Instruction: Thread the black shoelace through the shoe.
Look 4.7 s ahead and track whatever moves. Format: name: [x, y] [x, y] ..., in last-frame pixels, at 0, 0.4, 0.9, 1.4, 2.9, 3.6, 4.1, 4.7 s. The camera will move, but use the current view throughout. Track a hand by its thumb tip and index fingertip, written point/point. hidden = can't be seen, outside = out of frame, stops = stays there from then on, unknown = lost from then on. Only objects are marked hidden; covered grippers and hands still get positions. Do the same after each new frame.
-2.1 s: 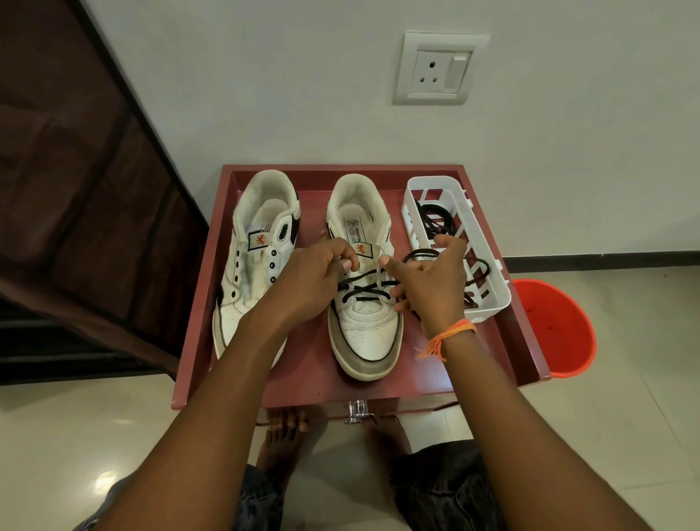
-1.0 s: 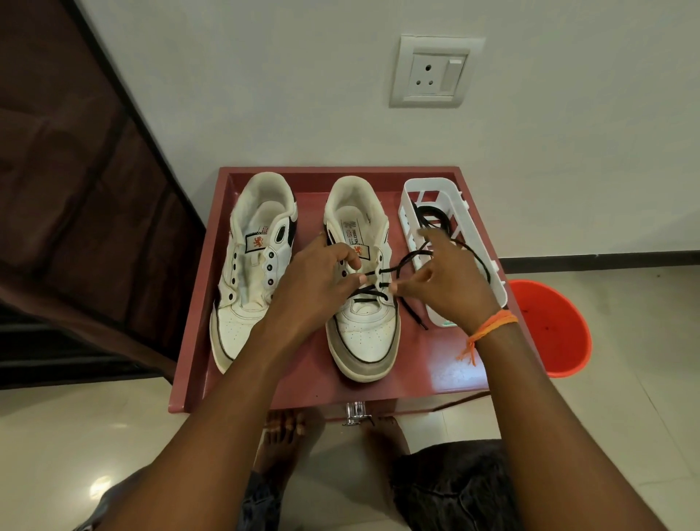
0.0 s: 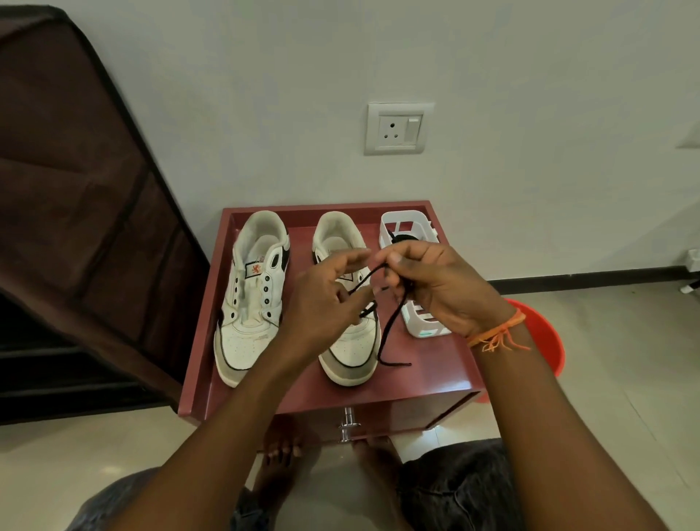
black shoelace: [385, 269] [355, 291] [393, 289] [365, 299] [348, 309] [344, 310] [344, 310] [341, 301]
left hand: [367, 280]/[371, 257] [270, 267]/[284, 260] [377, 298]/[388, 294] [312, 289]/[321, 283] [326, 296]/[332, 290] [322, 294]/[329, 290] [328, 294]/[331, 290] [278, 268]/[284, 277]
right hand: [390, 260]/[373, 262] [433, 240]/[421, 238] [420, 241]/[410, 221] [380, 269]/[369, 265] [334, 293]/[335, 294] [345, 290]/[340, 294] [339, 293]/[338, 295] [358, 283]/[341, 288]

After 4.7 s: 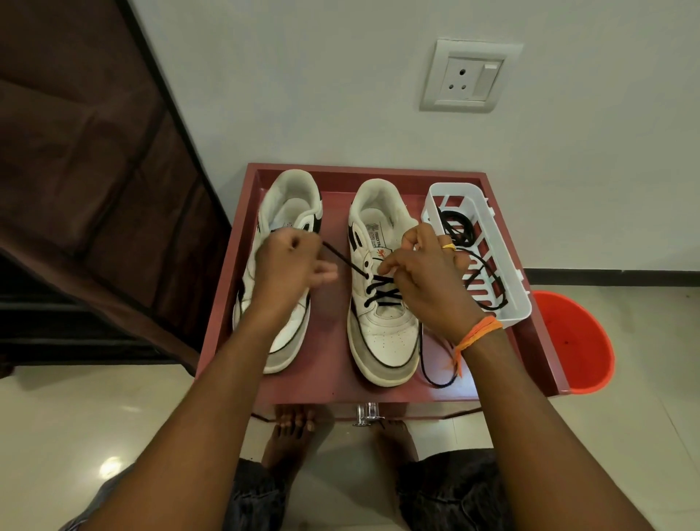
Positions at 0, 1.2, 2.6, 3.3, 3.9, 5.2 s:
black shoelace: [381, 287] [378, 284] [377, 283] [382, 285] [383, 285] [404, 284]
left hand: [310, 241]/[316, 253] [371, 267]/[357, 286] [369, 262]/[358, 287] [347, 250]/[344, 269] [341, 247]/[344, 270] [392, 288]/[413, 286]
right hand: [400, 267]/[380, 271] [429, 276]/[384, 257] [420, 269]/[382, 254] [409, 285]/[411, 270] [427, 263]/[440, 289] [434, 265]/[426, 267]

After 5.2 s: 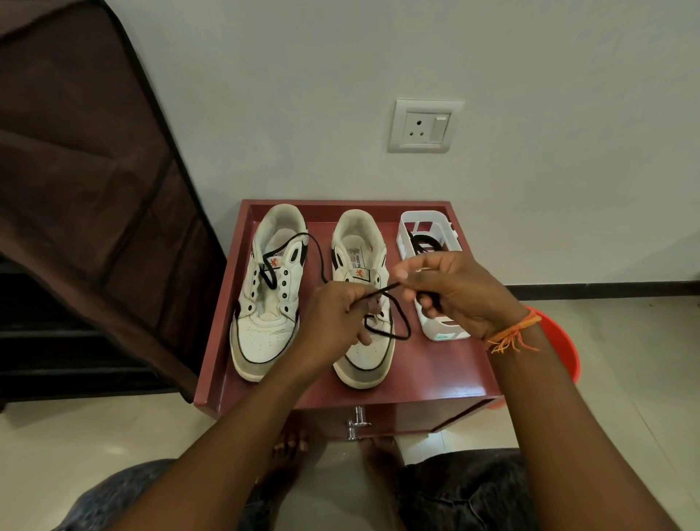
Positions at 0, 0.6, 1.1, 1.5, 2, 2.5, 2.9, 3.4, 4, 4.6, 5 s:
black shoelace: [377, 293] [365, 302] [356, 295] [353, 289] [354, 297] [352, 286] [355, 286] [360, 289] [355, 287] [349, 283] [347, 283]
left hand: [368, 298]/[386, 296] [348, 279]/[344, 270] [350, 285]/[350, 293] [353, 282]/[352, 293] [343, 276]/[344, 274] [291, 237]/[301, 240] [326, 254]/[308, 244] [350, 271]/[344, 281] [334, 253]/[321, 283] [304, 238]/[310, 242] [312, 249]/[300, 240]
right hand: [398, 275]/[394, 278] [394, 260]/[382, 260] [366, 284]/[365, 287] [365, 277]/[360, 287] [348, 279]/[350, 258] [400, 280]/[365, 256] [401, 280]/[368, 264] [398, 278]/[366, 262] stops

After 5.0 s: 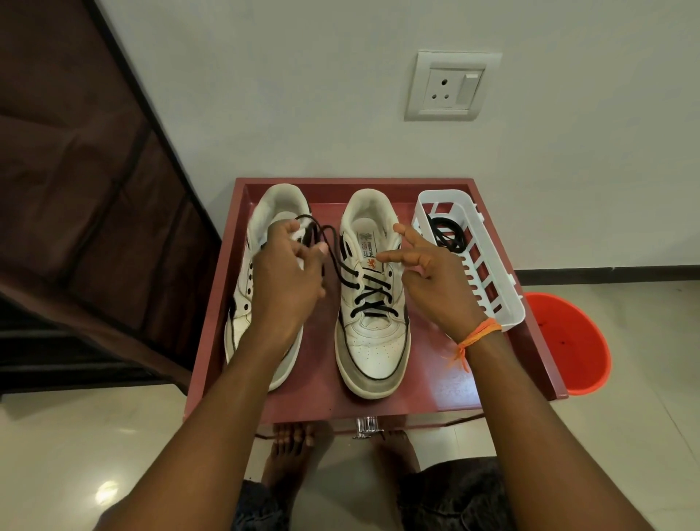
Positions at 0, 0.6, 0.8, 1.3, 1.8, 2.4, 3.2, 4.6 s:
black shoelace: [359, 280] [363, 280] [369, 283] [318, 290] [355, 268] [371, 290] [367, 289] [386, 297]
left hand: [317, 240]/[302, 228] [363, 270]/[355, 285] [365, 261]/[370, 270] [276, 180]/[305, 182] [386, 290]/[392, 316] [339, 305]/[333, 310] [357, 275]/[361, 269] [382, 269]/[389, 272]
right hand: [413, 274]/[379, 254] [404, 277]/[378, 255] [388, 283]/[373, 260] [332, 341]/[341, 346] [387, 255]/[370, 275] [448, 250]/[442, 248] [404, 248]/[400, 255] [395, 276]/[391, 276]

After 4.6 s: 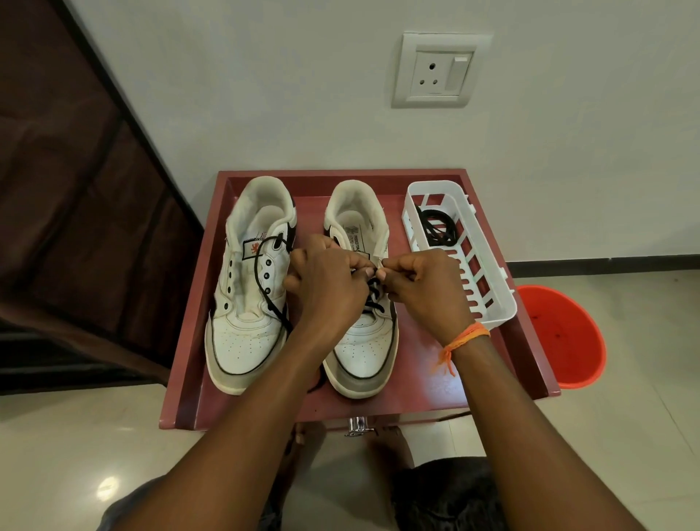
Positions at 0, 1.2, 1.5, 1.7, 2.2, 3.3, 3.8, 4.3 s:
black shoelace: [373, 293] [367, 291] [364, 292] [364, 293] [355, 282] stops
left hand: [368, 265]/[375, 267] [375, 261]/[372, 261] [372, 261]/[375, 261] [373, 267]/[371, 260] [332, 241]/[348, 226] [332, 254]/[352, 252] [332, 253]/[353, 251] [327, 252]/[349, 243]
right hand: [382, 271]/[378, 271] [379, 274]/[376, 270] [380, 271]/[377, 272] [403, 264]/[396, 268] [406, 254]/[413, 236] [391, 264]/[393, 278] [379, 263]/[385, 264] [412, 247]/[407, 246]

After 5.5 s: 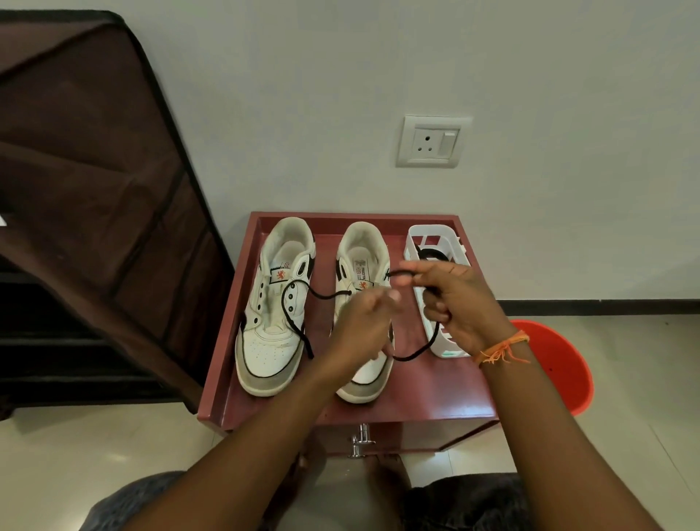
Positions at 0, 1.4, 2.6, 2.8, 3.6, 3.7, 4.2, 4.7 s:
black shoelace: [396, 276] [365, 310] [373, 321] [377, 319] [378, 318] [378, 318] [374, 319] [379, 320]
white sneaker with grey toe: [362, 307] [367, 313] [379, 324] stops
left hand: [394, 296]/[403, 304] [356, 285]/[346, 281] [371, 292]/[376, 295] [372, 295]/[365, 289] [367, 290]/[364, 287] [374, 291]/[366, 286] [363, 291]/[360, 284] [358, 289]/[364, 289]
right hand: [416, 282]/[402, 270] [382, 285]/[377, 286] [383, 292]/[376, 295] [375, 287]/[368, 281] [374, 287]/[402, 241] [376, 284]/[400, 239] [381, 290]/[388, 251] [382, 284]/[381, 270]

